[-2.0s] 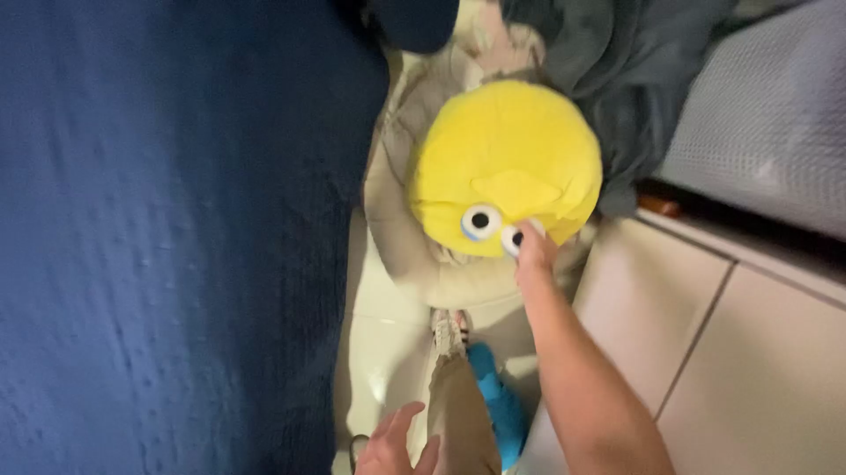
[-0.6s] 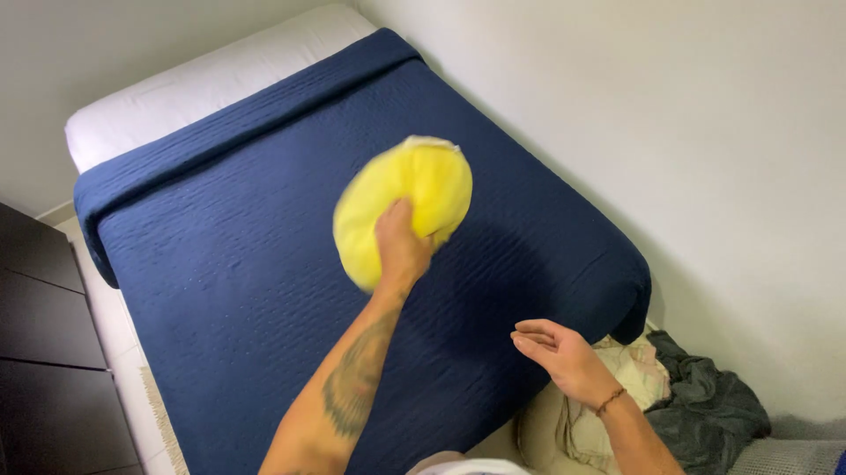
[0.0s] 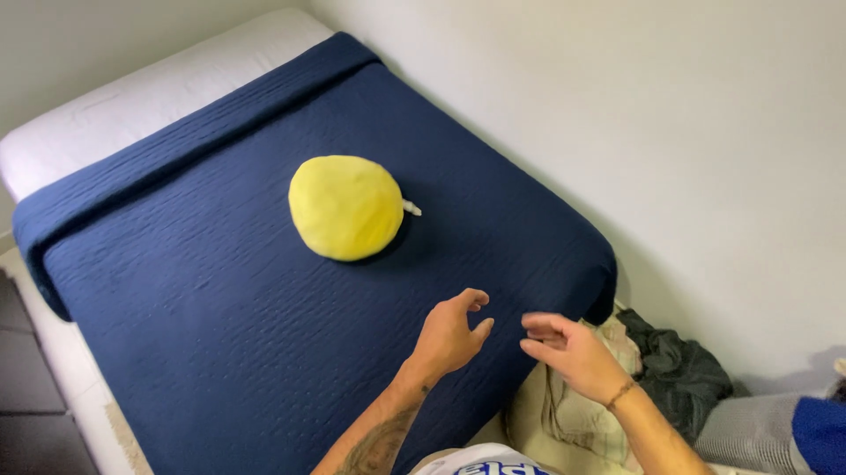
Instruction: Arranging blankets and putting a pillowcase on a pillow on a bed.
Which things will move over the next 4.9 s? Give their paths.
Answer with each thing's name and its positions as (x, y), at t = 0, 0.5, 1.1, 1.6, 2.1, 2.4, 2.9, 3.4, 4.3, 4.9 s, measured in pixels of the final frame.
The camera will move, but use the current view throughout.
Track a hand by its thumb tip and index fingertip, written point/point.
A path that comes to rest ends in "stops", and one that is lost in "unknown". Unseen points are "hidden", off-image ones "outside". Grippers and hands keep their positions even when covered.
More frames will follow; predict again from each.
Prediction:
gray fleece blanket: (677, 376) (677, 376) (677, 376) (631, 330) (638, 312) (728, 310) outside outside (802, 458) outside
left hand: (490, 324)/(482, 298) (598, 363)/(594, 339) (662, 423)/(660, 398) (614, 368)/(602, 358) (555, 377)/(552, 357) (619, 357)/(629, 319) outside outside outside outside
right hand: (524, 348)/(521, 327) (600, 381)/(600, 361) (658, 414)/(651, 413) (596, 347)/(601, 348) (582, 317)/(582, 327) (662, 350)/(681, 378) (814, 450)/(819, 397) outside outside outside

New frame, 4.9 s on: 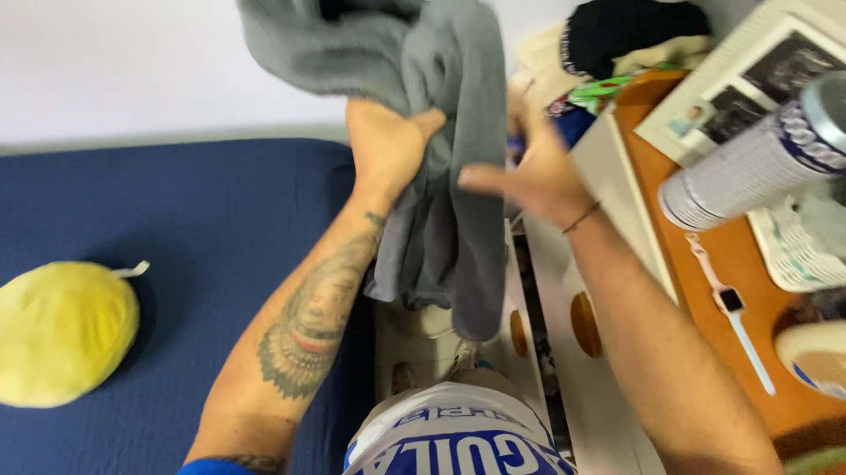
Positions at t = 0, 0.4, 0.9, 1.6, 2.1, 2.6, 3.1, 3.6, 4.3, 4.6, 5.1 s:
gray fleece blanket: (443, 165) (468, 180) (484, 177) (483, 164) (455, 164) (441, 151) (408, 89) (410, 148) (395, 144) (390, 139) (363, 153)
left hand: (442, 116)/(421, 124) (467, 112)/(454, 117) (462, 129)/(443, 104) (462, 111)/(446, 87) (315, 37)/(306, 18) (443, 61)/(427, 17) outside (402, 97)/(370, 73) (329, 86)/(324, 62) (399, 90)/(367, 59) (355, 86)/(339, 84)
right hand: (470, 169)/(509, 75) (496, 202)/(497, 178) (553, 161)/(545, 124) (563, 118)/(530, 113) (568, 58)/(582, 34) (441, 33)/outside (464, 8)/(465, 29) (377, 59)/(368, 67) (410, 44)/(409, 72) (371, 33)/(361, 35) (367, 93)/(367, 99)

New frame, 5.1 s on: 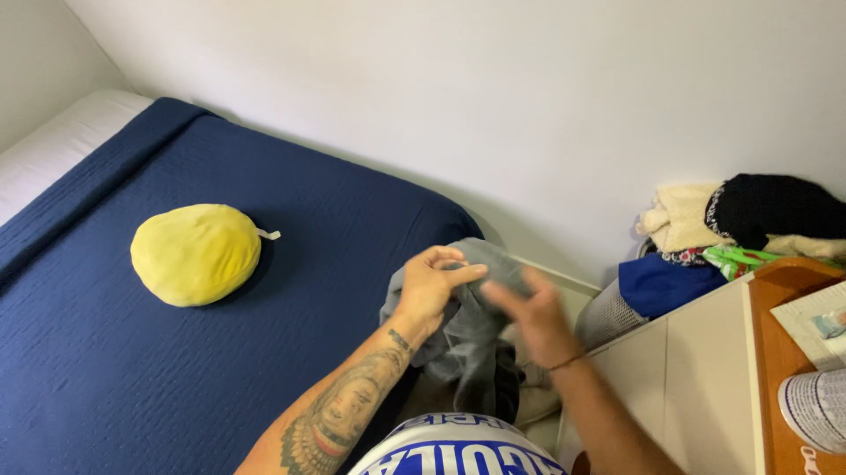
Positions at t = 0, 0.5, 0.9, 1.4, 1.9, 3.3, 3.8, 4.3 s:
gray fleece blanket: (460, 323) (470, 325) (480, 315) (475, 302) (474, 302) (496, 220) (485, 211) (518, 191)
left hand: (479, 270)/(464, 260) (462, 256)/(466, 253) (487, 300)/(479, 265) (445, 281)/(435, 278) (464, 276)/(469, 275) (502, 120)/(512, 85) unknown
right hand: (488, 290)/(485, 289) (448, 339)/(476, 290) (479, 287)/(487, 282) (505, 279)/(507, 271) (466, 285)/(473, 279) (509, 273)/(498, 229) (627, 274)/(660, 259) (773, 147)/(817, 129)

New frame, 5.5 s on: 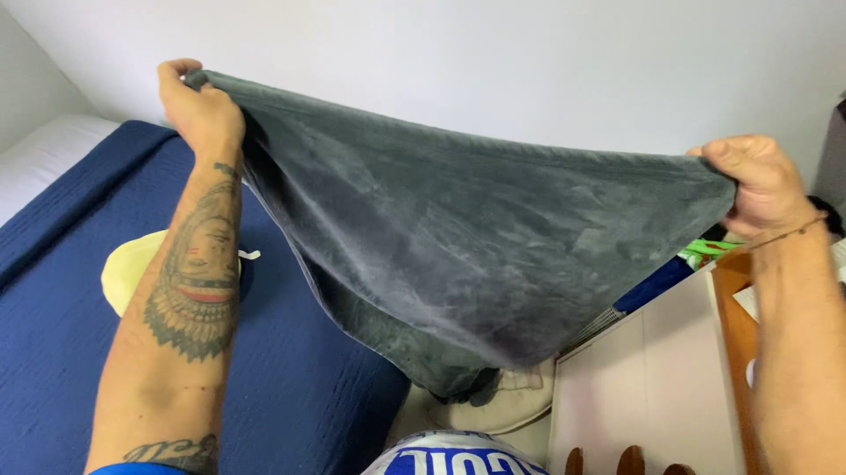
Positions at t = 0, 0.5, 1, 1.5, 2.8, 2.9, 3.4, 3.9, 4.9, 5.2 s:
gray fleece blanket: (469, 237) (485, 226) (487, 244) (463, 233) (200, 327) (175, 345) (142, 381) (231, 365) (129, 397) (202, 402)
left hand: (204, 90)/(193, 69) (257, 128)/(259, 110) (275, 230)/(288, 226) (267, 263)/(279, 260) outside outside outside (119, 371)/(38, 366) outside (136, 328)/(122, 316)
right hand: (714, 138)/(695, 164) (720, 111)/(725, 117) (648, 89)/(664, 60) (610, 73)/(606, 71) (385, 313)/(406, 297) (364, 275)/(373, 272) (332, 165)/(338, 171) (224, 270)/(226, 267) (247, 242)/(238, 240) (191, 329)/(194, 296)

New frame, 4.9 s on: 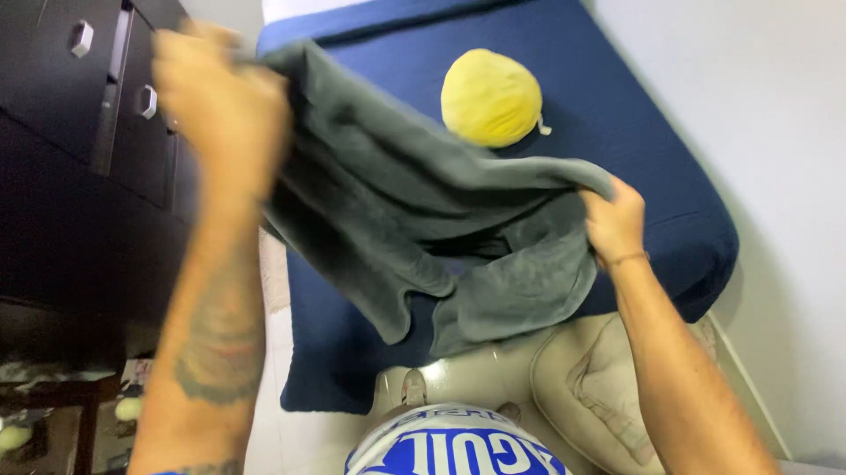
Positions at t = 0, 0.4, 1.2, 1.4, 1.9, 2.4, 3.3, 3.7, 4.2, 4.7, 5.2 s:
gray fleece blanket: (430, 211) (467, 265) (448, 325) (452, 318) (432, 284) (451, 292) (444, 290) (423, 289) (420, 288) (409, 286) (422, 292)
left hand: (243, 88)/(227, 46) (491, 180)/(493, 163) (535, 224)/(531, 209) (492, 167)/(496, 156) (370, 53)/(372, 44) (393, 120)/(368, 74) (512, 331)/(524, 305) (529, 328)/(535, 310) (523, 303)/(524, 290) (527, 295)/(540, 297) (541, 304)/(546, 301)
right hand: (578, 183)/(573, 174) (512, 214)/(535, 193) (528, 213)/(554, 182) (498, 305)/(514, 257) (554, 360)/(576, 333) (554, 343)/(563, 321) (595, 324)/(598, 308) (547, 314)/(547, 300) (540, 321)/(542, 298) (534, 319)/(539, 304) (577, 308)/(578, 292)

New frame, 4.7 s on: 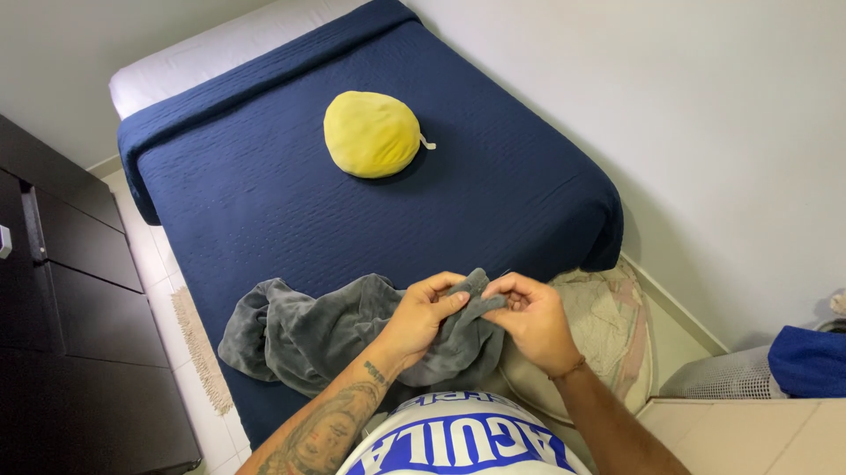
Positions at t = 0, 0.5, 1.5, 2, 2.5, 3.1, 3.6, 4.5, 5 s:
gray fleece blanket: (360, 330) (374, 330) (437, 265) (450, 267) (499, 263) (550, 189) (557, 192) (503, 205) (452, 239)
left hand: (468, 294)/(480, 290) (482, 297)/(486, 292) (296, 118)/(291, 110) (388, 123)/(386, 122) (467, 109)/(475, 93) (555, 131)/(545, 110) (553, 100)/(543, 98) (475, 260)/(467, 232) (405, 340)/(395, 312)
right hand: (482, 312)/(482, 297) (513, 288)/(510, 273) (689, 253)/(703, 248) (667, 324)/(676, 327) (682, 316)/(698, 325) (634, 240)/(623, 260) (680, 241)/(670, 248) (485, 251)/(499, 237) (440, 328)/(442, 329)

